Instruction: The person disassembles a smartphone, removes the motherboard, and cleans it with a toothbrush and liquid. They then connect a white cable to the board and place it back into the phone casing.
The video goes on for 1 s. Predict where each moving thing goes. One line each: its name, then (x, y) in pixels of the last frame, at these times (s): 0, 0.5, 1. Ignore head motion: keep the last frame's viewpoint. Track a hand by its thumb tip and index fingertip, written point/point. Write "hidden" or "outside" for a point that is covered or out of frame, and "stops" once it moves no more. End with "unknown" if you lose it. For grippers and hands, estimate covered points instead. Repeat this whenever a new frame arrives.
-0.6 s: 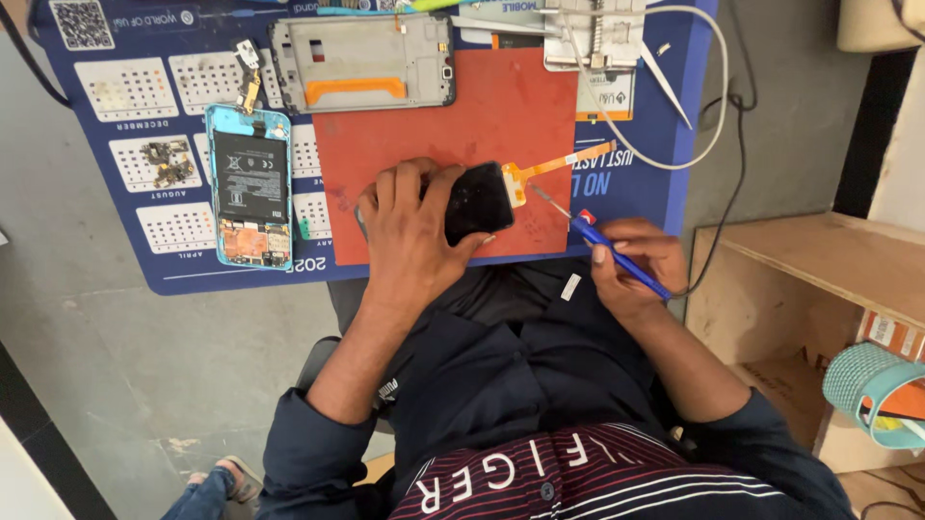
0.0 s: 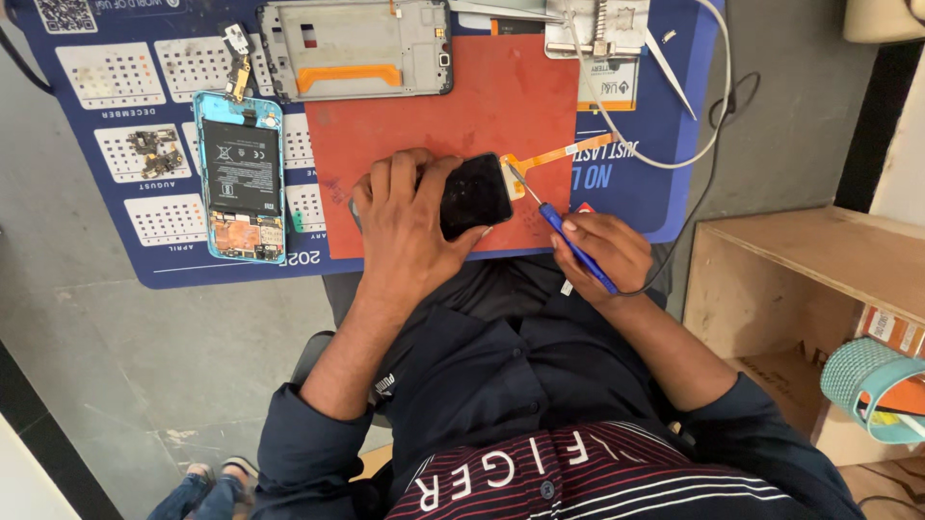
right hand: (556, 230)/(571, 225) (551, 237)/(549, 236) (553, 241)/(547, 235)

